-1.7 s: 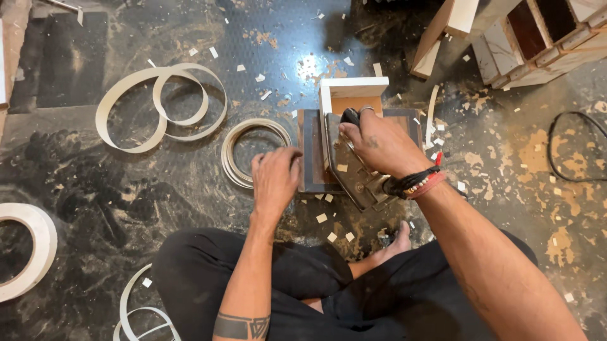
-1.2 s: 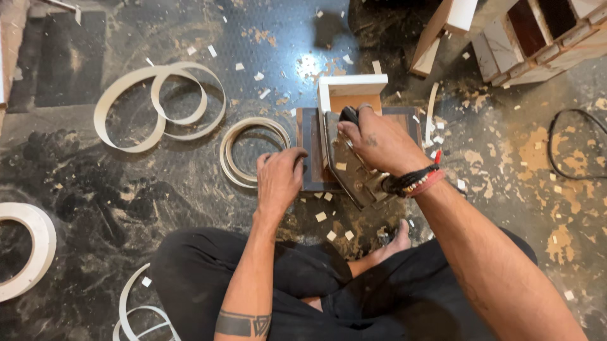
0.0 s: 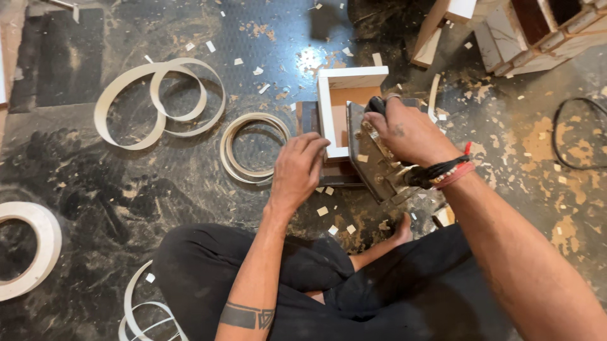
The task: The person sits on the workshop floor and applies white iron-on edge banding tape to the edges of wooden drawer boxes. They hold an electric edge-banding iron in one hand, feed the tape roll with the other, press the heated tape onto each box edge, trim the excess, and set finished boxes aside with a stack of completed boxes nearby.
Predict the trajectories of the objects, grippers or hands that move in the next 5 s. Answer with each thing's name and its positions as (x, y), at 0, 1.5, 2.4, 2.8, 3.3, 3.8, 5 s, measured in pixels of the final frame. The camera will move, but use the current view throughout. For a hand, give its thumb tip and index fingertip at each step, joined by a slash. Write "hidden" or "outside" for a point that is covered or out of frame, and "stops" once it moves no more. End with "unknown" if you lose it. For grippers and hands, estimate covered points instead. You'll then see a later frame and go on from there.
electric iron with black handle: (379, 150) (551, 262) (494, 230) (484, 216) (501, 214) stops
drawer box with three white-banded edges: (347, 112) (383, 114) (376, 111) (377, 112) (370, 106) (364, 102) (368, 108)
left hand: (322, 152)/(325, 141) (323, 159)/(319, 148) (312, 160)/(309, 151) (316, 160)/(313, 150) (322, 153)/(312, 124) (328, 157)/(313, 126) (340, 179)/(347, 139)
right hand: (368, 113)/(390, 115) (550, 236)/(558, 233) (478, 216)/(487, 212) (473, 206)/(480, 205) (359, 134)/(362, 127) (351, 131)/(360, 113) (409, 115)/(403, 112)

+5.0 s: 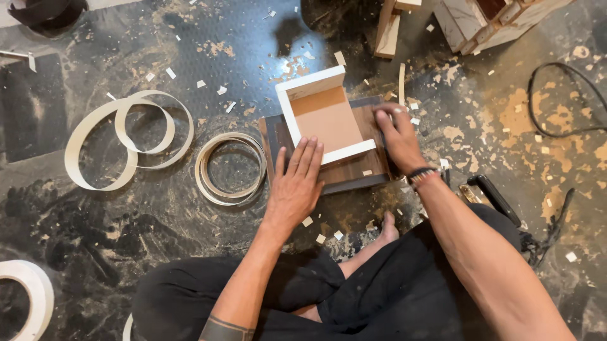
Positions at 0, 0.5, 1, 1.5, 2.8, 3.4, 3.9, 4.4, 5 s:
electric iron with black handle: (484, 199) (484, 199) (484, 199) (484, 199) (465, 198) (525, 182) (525, 182) (519, 181) (445, 158)
drawer box with three white-banded edges: (324, 118) (324, 117) (319, 118) (320, 121) (238, 43) (238, 43) (238, 43) (238, 43) hidden
scorched wooden block: (444, 200) (444, 200) (444, 200) (444, 200) (444, 200) (444, 200) (425, 151) (436, 170) (436, 170)
left hand: (321, 185)/(319, 145) (324, 182)/(322, 144) (324, 181)/(323, 144) (322, 171)/(320, 152) (308, 195)/(308, 172) (299, 195)/(302, 174) (303, 199)/(305, 176) (312, 200)/(315, 177) (327, 200)/(330, 175)
right hand: (379, 111)/(374, 108) (380, 142)/(379, 146) (371, 142)/(376, 140) (399, 144)/(404, 136) (456, 186)/(467, 183) (458, 225)/(466, 187) (411, 187)/(442, 146) (512, 155)/(525, 162) (433, 136)/(438, 132)

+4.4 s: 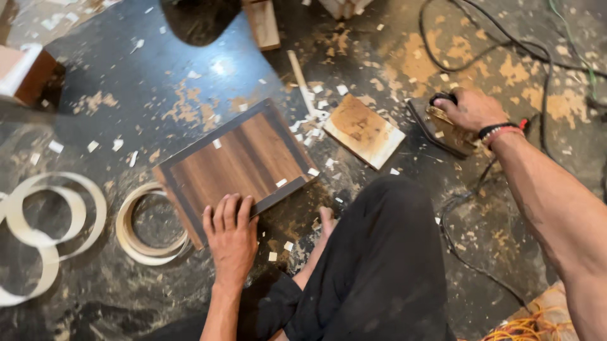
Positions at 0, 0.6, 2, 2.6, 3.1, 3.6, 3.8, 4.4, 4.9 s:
electric iron with black handle: (444, 123) (368, 127) stops
drawer box with raw chipboard edges: (263, 23) (263, 23) (238, 32) (245, 172) (238, 157) (232, 163) stops
coiled strip of white edge banding: (154, 224) (154, 224) (154, 224) (154, 224) (154, 224) (167, 226) (197, 226) (185, 234) (188, 239)
left hand: (255, 219)/(247, 197) (268, 215)/(259, 191) (271, 205)/(262, 191) (243, 193)/(236, 185) (202, 213)/(190, 203) (168, 215)/(152, 197) (240, 246)/(243, 222) (179, 254)/(183, 252) (141, 222)/(138, 207)
right hand: (430, 100)/(447, 101) (352, 109)/(358, 101) (259, 66)/(262, 54) (284, 143)/(281, 122) (274, 177)/(264, 168) (262, 195)/(248, 186) (260, 218)/(246, 194) (327, 129)/(339, 98) (298, 158)/(300, 147)

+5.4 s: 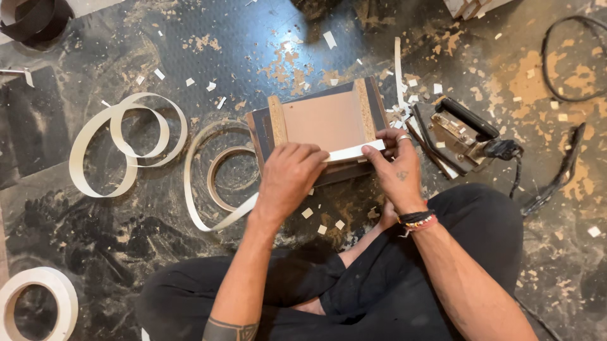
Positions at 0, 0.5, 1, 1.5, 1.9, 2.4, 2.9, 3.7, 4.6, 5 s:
electric iron with black handle: (457, 133) (457, 133) (457, 133) (457, 133) (453, 134) (413, 114) (378, 123) (306, 149) stops
drawer box with raw chipboard edges: (324, 125) (323, 122) (312, 114) (309, 115) (312, 113) (308, 114) (303, 115) (298, 115) stops
coiled strip of white edge banding: (228, 189) (216, 181) (223, 185) (218, 181) (219, 178) (212, 180) (210, 178) (205, 169) (218, 167) (218, 172)
left hand: (322, 167)/(323, 153) (322, 164)/(321, 155) (325, 152)/(324, 144) (340, 145)/(340, 133) (340, 146)/(341, 137) (343, 143)/(344, 135) (344, 143)/(343, 136) (290, 159)/(283, 152) (298, 151)/(297, 156) (291, 147)/(291, 148)
right hand: (366, 149)/(379, 136) (366, 146)/(379, 132) (369, 120)/(373, 108) (373, 114)/(376, 99) (433, 105)/(452, 111) (406, 70)/(419, 71) (355, 82)/(390, 79) (284, 108)/(316, 100) (284, 103)/(316, 92) (283, 103)/(316, 95)

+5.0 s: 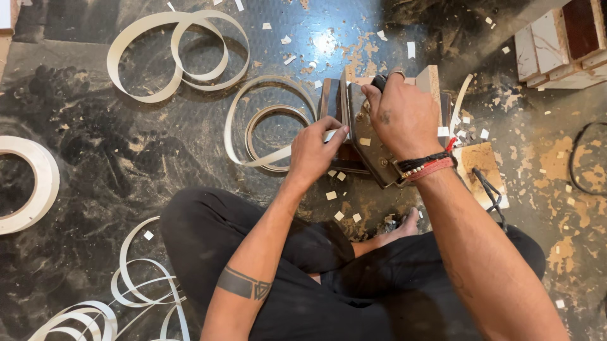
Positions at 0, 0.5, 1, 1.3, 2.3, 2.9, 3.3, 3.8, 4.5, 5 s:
electric iron with black handle: (381, 133) (380, 133) (388, 133) (434, 134) (402, 139) (557, 213) (585, 256) (479, 186) (500, 183) (500, 183)
drawer box with raw chipboard edges: (391, 97) (391, 97) (391, 97) (391, 97) (391, 97) (396, 110) (403, 108) (403, 105) (394, 104) (389, 104)
coiled strip of white edge banding: (271, 121) (270, 126) (276, 141) stops
left hand: (345, 129)/(340, 130) (339, 151)/(330, 155) (321, 131)/(321, 122) (319, 134)/(322, 128) (322, 138)/(323, 125) (350, 140)/(353, 124) (347, 141)/(352, 125) (351, 145)/(357, 129) (354, 152)/(362, 134) (381, 168)/(377, 128)
right hand: (364, 85)/(393, 91) (362, 87)/(390, 92) (374, 90)/(399, 97) (430, 89)/(458, 96) (380, 105)/(395, 98) (558, 188)/(574, 189) (584, 229)/(606, 235) (468, 153)/(486, 159) (358, 109)/(366, 87) (430, 70)/(443, 61)

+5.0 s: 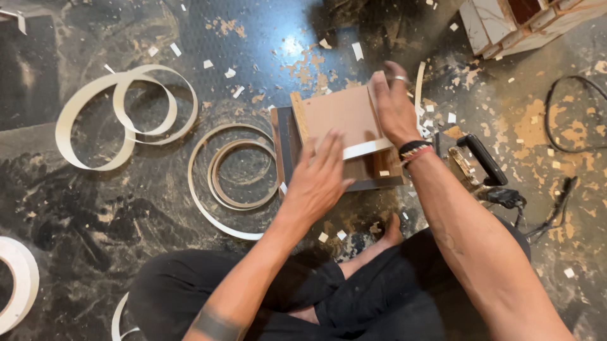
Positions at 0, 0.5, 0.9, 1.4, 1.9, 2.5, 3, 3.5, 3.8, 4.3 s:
left hand: (354, 179)/(339, 142) (342, 172)/(338, 130) (321, 165)/(321, 134) (319, 169)/(321, 137) (321, 167)/(312, 132) (325, 168)/(323, 144) (326, 167)/(325, 149) (326, 167)/(325, 144) (318, 172)/(315, 136) (318, 174)/(317, 146)
right hand: (377, 71)/(390, 56) (365, 81)/(382, 63) (321, 113)/(334, 81) (371, 112)/(383, 78) (405, 134)/(401, 132) (407, 142)/(406, 144) (393, 141)/(404, 142) (399, 140)/(401, 142) (400, 132)/(402, 135) (390, 130)/(391, 135)

